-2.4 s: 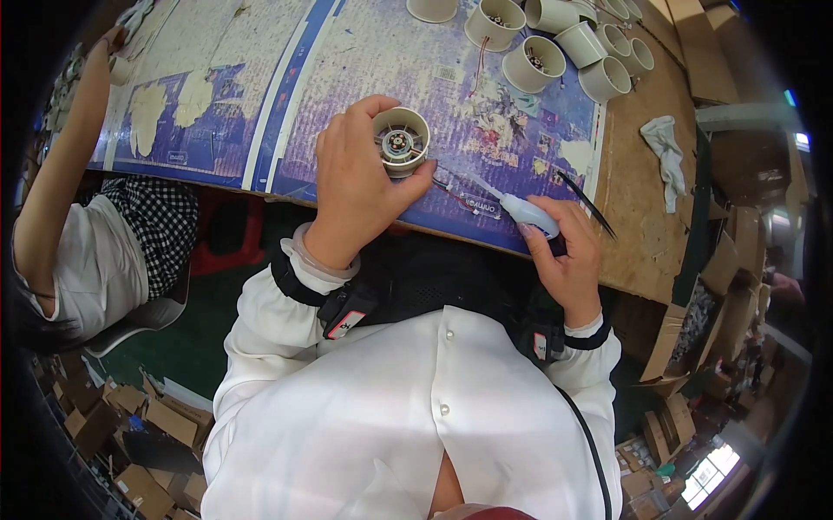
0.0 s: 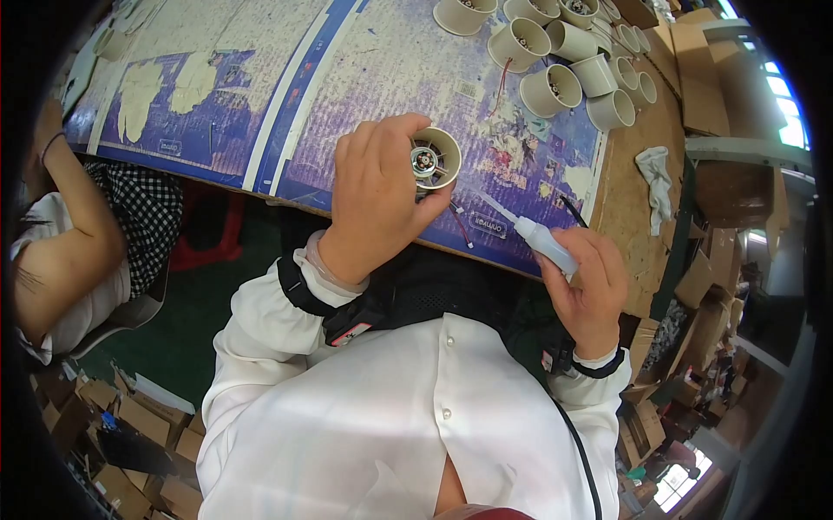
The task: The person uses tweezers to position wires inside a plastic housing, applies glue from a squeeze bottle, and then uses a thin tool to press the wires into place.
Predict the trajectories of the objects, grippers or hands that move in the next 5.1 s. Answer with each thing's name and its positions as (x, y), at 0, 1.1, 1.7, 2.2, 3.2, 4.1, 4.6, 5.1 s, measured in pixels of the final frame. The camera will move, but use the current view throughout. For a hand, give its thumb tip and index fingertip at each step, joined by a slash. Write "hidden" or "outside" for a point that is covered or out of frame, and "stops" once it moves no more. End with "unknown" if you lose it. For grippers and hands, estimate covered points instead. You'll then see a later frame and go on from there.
cream plastic housing with motor and wires: (432, 160) (414, 148) (215, 68) (217, 77) stops
cream plastic housing with motor and wires: (551, 90) (551, 90) (551, 90) (540, 94) (421, 174) (426, 186) (414, 149) (416, 152)
white glue squeeze bottle: (544, 243) (619, 228) (624, 204) (636, 214) stops
left hand: (438, 179)/(427, 124) (419, 169)/(401, 104) (259, 51)/(221, 13) (524, 116)/(534, 100) (434, 201)/(436, 141) (443, 208)/(456, 156) (409, 110)/(429, 115) (404, 118)/(432, 112)
right hand: (543, 253)/(558, 234) (624, 246)/(614, 211) (615, 206)/(633, 192) (648, 246)/(677, 236) (467, 186)/(468, 179) (467, 196)/(466, 186) (478, 168)/(477, 154) (482, 170)/(480, 155)

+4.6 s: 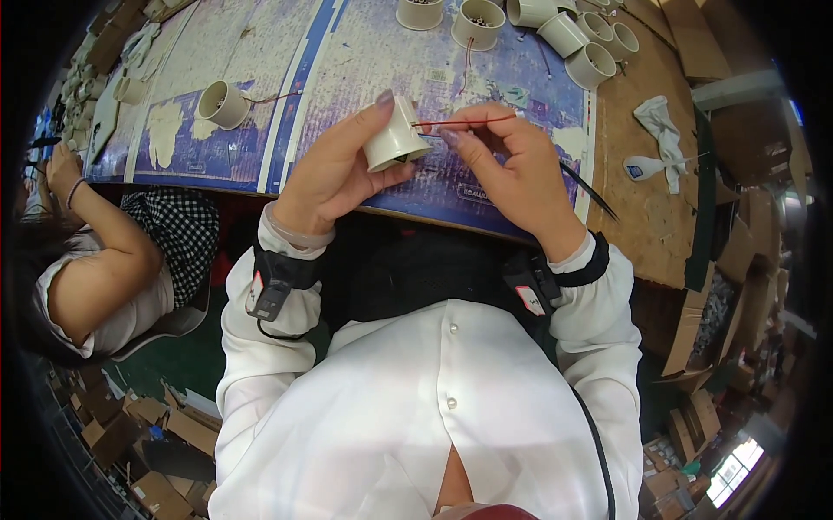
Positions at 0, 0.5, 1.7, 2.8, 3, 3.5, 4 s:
cream plastic housing with motor and wires: (394, 136) (396, 139) (410, 160) (404, 151) (401, 148) (401, 141) (407, 146)
left hand: (380, 103)/(406, 106) (375, 111)/(406, 103) (432, 192)/(427, 127) (428, 190)/(420, 119) (425, 183)/(417, 113) (421, 161)/(411, 108) (430, 162)/(412, 115)
right hand: (452, 142)/(450, 129) (457, 143)/(452, 130) (508, 160)/(499, 144) (448, 169)/(443, 157) (447, 171)/(441, 159) (452, 170)/(443, 161) (466, 182)/(442, 168)

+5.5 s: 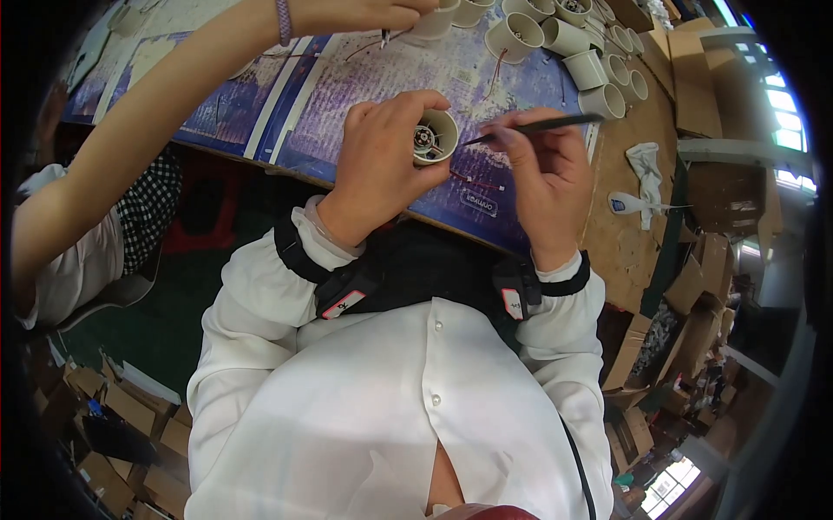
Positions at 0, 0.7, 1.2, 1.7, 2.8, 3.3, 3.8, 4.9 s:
black tweezers: (534, 127) (499, 127) (492, 139) (496, 138) (503, 131) (509, 137) (503, 132) (471, 159)
right hand: (501, 135)/(511, 120) (466, 137)/(472, 122) (458, 145)/(464, 129) (459, 144)/(467, 129) (467, 137)/(476, 123) (470, 140)/(480, 125) (466, 139)/(475, 125) (445, 154)/(451, 146)

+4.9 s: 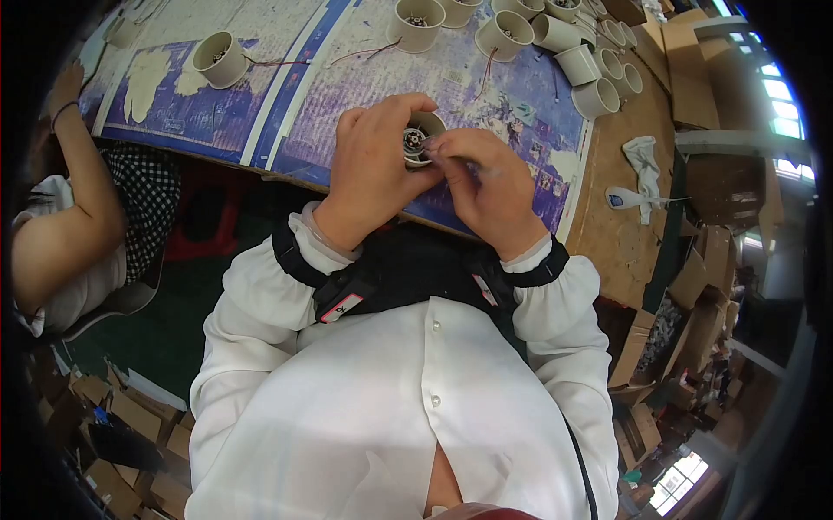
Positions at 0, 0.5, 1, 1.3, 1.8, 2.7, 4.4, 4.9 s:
cream plastic housing with motor and wires: (420, 138) (424, 140) (421, 139) (421, 140) (421, 139) (406, 137) (393, 132) (396, 133)
white glue squeeze bottle: (622, 198) (622, 198) (622, 198) (622, 198) (622, 198) (622, 198) (517, 218) (515, 215)
black tweezers: (462, 157) (488, 141) (489, 138) (483, 137) (481, 136) (577, 157) (568, 212) (568, 212)
left hand: (436, 158)/(432, 104) (434, 158)/(432, 105) (434, 159)/(431, 104) (432, 163)/(432, 110) (434, 158)/(432, 106) (425, 163)/(426, 110) (413, 152)/(403, 95) (414, 151)/(404, 97)
right hand: (438, 154)/(443, 145) (453, 143)/(461, 128) (454, 141)/(462, 127) (448, 142)/(454, 130) (449, 143)/(453, 129) (551, 153)/(562, 142) (514, 228)/(514, 203) (510, 228)/(513, 202)

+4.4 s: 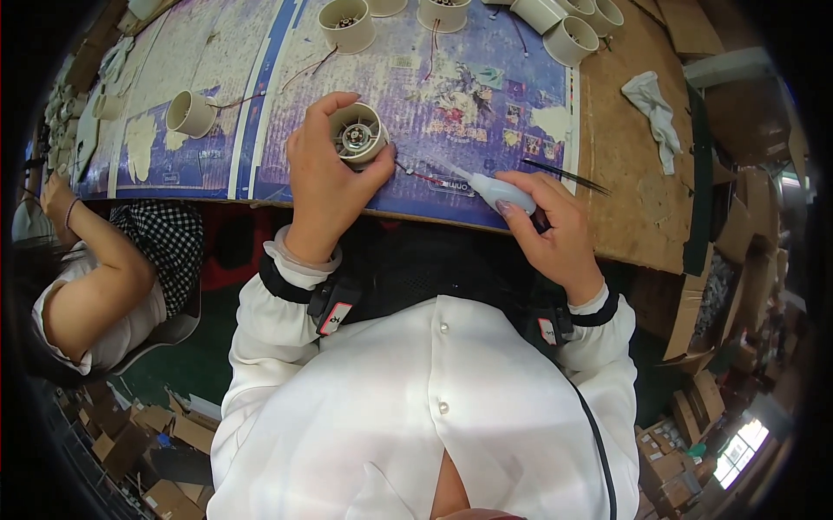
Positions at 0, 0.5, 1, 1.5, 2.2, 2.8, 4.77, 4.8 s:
cream plastic housing with motor and wires: (357, 135) (356, 135) (353, 134) (351, 135) (351, 135) (350, 135) (211, 149) (211, 149)
white glue squeeze bottle: (501, 194) (499, 191) (493, 187) (503, 178) (506, 174) (508, 171) (564, 157) (563, 160)
left hand: (385, 149)/(354, 97) (386, 148)/(355, 100) (391, 149)/(362, 100) (395, 150)/(366, 101) (396, 151)/(369, 100) (397, 151)/(369, 101) (340, 47)/(330, 17) (341, 49)/(330, 20)
right hand: (509, 204)/(502, 177) (504, 205)/(501, 176) (509, 198)/(502, 169) (516, 193)/(515, 163) (519, 190)/(520, 158) (522, 186)/(524, 155) (577, 164)/(555, 127) (575, 166)/(553, 131)

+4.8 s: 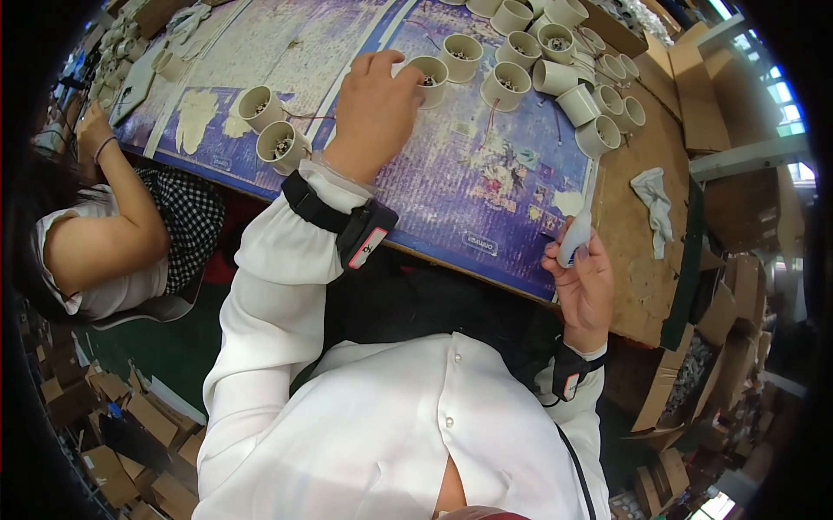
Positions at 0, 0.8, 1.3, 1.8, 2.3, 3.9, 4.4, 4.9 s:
cream plastic housing with motor and wires: (424, 81) (419, 176) (422, 176) (419, 174) (421, 180) (432, 190) (432, 190) hidden
white glue squeeze bottle: (574, 239) (557, 237) (545, 248) (532, 246) (531, 244) hidden (537, 247) (537, 247)
left hand: (416, 101)/(415, 73) (430, 201)/(431, 128) (429, 210)/(426, 149) (428, 205)/(418, 148) (430, 211)/(420, 152) (440, 220)/(432, 161) (441, 221)/(432, 161) unknown
right hand: (583, 245)/(569, 213) (557, 246)/(551, 218) (544, 262)/(543, 233) (534, 258)/(533, 230) (534, 257)/(532, 228) unknown

